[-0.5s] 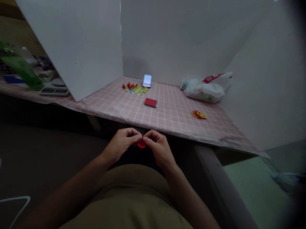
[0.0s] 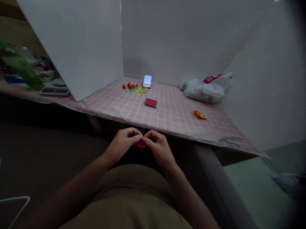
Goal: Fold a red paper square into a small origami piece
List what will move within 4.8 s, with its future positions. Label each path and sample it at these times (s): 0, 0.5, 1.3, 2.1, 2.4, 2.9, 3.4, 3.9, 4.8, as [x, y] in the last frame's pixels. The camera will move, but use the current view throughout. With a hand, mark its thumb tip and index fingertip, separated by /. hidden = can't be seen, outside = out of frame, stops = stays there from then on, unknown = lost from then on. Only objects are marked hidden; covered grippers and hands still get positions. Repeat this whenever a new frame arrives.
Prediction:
red origami paper: [141, 144] [141, 145] [139, 135] [141, 135] [142, 136] [142, 135] [143, 137] [143, 139] [144, 140]
left hand: [144, 136]/[142, 139] [143, 138]/[141, 140] [135, 130]/[133, 132] [141, 136]/[138, 134] [143, 137]/[140, 136] [143, 139]/[141, 138] [144, 141]/[141, 139] [144, 143]/[145, 139] [145, 144]/[146, 140]
right hand: [142, 138]/[144, 141] [141, 140]/[143, 143] [138, 140]/[143, 130] [145, 136]/[147, 136] [145, 136]/[147, 136] [144, 136]/[146, 136] [144, 137]/[144, 138] stops

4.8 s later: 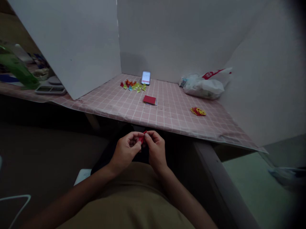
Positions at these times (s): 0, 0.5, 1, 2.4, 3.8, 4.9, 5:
red origami paper: [142, 137] [142, 137] [142, 138] [139, 141] [138, 142] [138, 146] [139, 148]
left hand: [143, 142]/[144, 137] [143, 143]/[145, 133] [143, 141]/[147, 134] [141, 134]/[140, 137] [141, 135]/[139, 139] [142, 138]/[141, 145] [144, 139]/[142, 145]

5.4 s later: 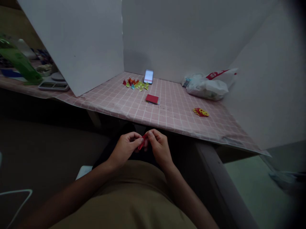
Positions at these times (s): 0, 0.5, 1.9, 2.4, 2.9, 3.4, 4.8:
left hand: [146, 139]/[144, 143] [144, 136]/[143, 142] [147, 139]/[145, 144] [147, 142]/[144, 144] [146, 141]/[143, 140] [143, 140]/[141, 135] [138, 139]/[140, 139]
right hand: [147, 131]/[146, 140] [144, 134]/[145, 138] [144, 136]/[146, 140] [144, 135]/[146, 140] [144, 135]/[145, 140] [149, 135]/[147, 136] [146, 136]/[143, 138]

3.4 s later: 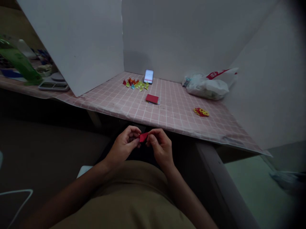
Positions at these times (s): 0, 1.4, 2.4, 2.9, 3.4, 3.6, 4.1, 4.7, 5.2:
red origami paper: [143, 137] [142, 136] [142, 141] [142, 142] [141, 143] [141, 142] [141, 143] stops
left hand: [143, 140]/[141, 135] [138, 139]/[140, 139] [142, 136]/[142, 140] [142, 139]/[142, 142] stops
right hand: [149, 135]/[147, 136] [146, 136]/[143, 139] [144, 137]/[144, 144] [143, 138]/[144, 144] [143, 138]/[144, 145] [143, 137]/[144, 144] [143, 138]/[143, 145] [142, 138]/[144, 142] [143, 137]/[144, 141]

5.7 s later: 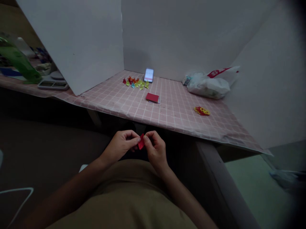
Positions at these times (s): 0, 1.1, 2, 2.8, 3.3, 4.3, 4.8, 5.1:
red origami paper: [141, 142] [141, 139] [143, 137] [144, 137] [145, 123] [149, 101] stops
left hand: [143, 139]/[141, 143] [141, 141]/[141, 143] [143, 137]/[141, 141] [144, 136]/[142, 140] [145, 124]/[143, 123] [148, 100]/[145, 101] stops
right hand: [144, 136]/[144, 140] [141, 135]/[142, 142] [144, 133]/[144, 140] [146, 131]/[146, 136] [147, 123]/[147, 126] [151, 101]/[150, 102] stops

